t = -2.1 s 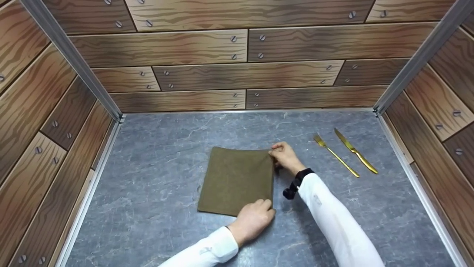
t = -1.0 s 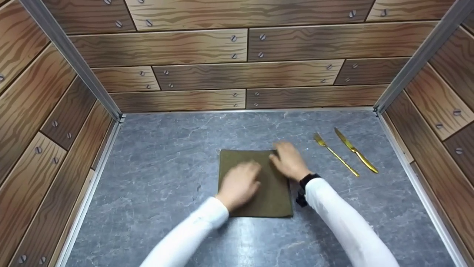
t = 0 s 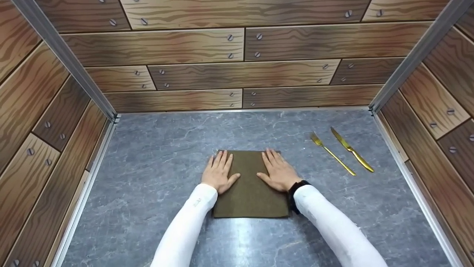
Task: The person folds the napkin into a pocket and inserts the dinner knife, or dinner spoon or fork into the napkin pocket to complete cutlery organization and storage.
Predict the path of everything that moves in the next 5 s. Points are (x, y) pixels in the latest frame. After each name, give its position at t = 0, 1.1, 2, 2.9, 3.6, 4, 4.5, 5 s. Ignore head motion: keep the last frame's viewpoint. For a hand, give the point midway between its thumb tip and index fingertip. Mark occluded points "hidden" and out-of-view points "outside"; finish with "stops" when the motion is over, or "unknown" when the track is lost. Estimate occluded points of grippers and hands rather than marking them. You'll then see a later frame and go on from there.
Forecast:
left hand: (242, 167) (243, 167) (243, 167) (229, 173) (237, 203) (238, 204) (236, 204) (231, 206)
right hand: (266, 166) (272, 195) (280, 219) (289, 188) (283, 163) (282, 160) (272, 174) (283, 208)

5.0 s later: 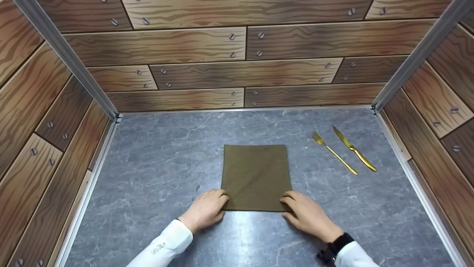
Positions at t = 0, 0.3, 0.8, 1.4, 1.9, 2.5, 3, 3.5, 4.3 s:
olive green cloth napkin: (256, 177) (256, 177) (257, 176) (256, 172) (256, 167) stops
left hand: (233, 206) (231, 206) (233, 198) (233, 189) (233, 173) stops
right hand: (286, 207) (288, 207) (285, 204) (290, 196) (293, 180) (293, 176) stops

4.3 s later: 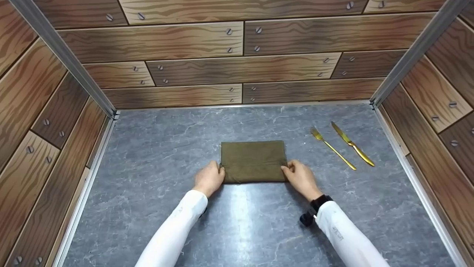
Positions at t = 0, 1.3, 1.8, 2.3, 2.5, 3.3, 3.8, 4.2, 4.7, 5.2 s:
left hand: (229, 171) (251, 169) stops
right hand: (290, 170) (292, 174) (293, 171) (261, 188) (259, 189) (272, 180) (274, 178) unknown

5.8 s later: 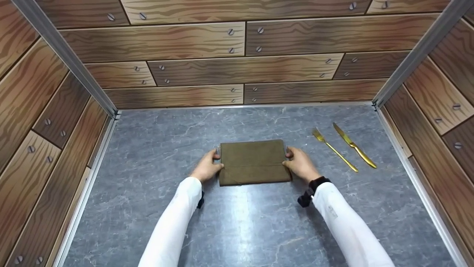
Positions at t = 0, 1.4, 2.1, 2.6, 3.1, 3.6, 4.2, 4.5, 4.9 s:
olive green cloth napkin: (254, 162) (254, 164) (256, 173) stops
left hand: (227, 160) (230, 164) (230, 169) (235, 172) (255, 176) (252, 174) (262, 181) stops
right hand: (291, 157) (290, 165) (295, 166) (281, 175) (278, 177) (277, 179) (272, 179) (269, 179) unknown

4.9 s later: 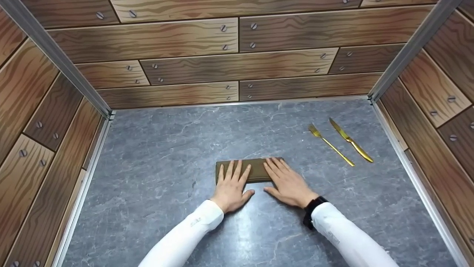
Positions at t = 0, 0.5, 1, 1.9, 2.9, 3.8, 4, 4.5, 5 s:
olive green cloth napkin: (252, 171) (252, 170) (252, 170) (262, 168) stops
left hand: (259, 180) (260, 182) (260, 182) (251, 178) (243, 171) (242, 172) (243, 171) (240, 172) (239, 172)

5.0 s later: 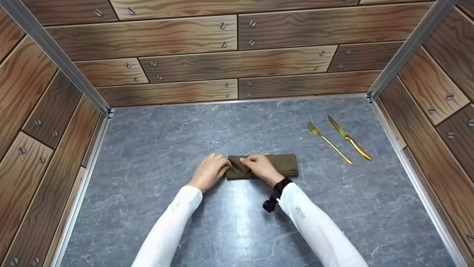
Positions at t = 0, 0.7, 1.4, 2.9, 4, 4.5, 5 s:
left hand: (237, 169) (237, 171) (237, 171) (239, 169) (240, 169) (240, 168) (250, 163)
right hand: (249, 166) (246, 169) (247, 173) (244, 176) (247, 180) (248, 179) (272, 161)

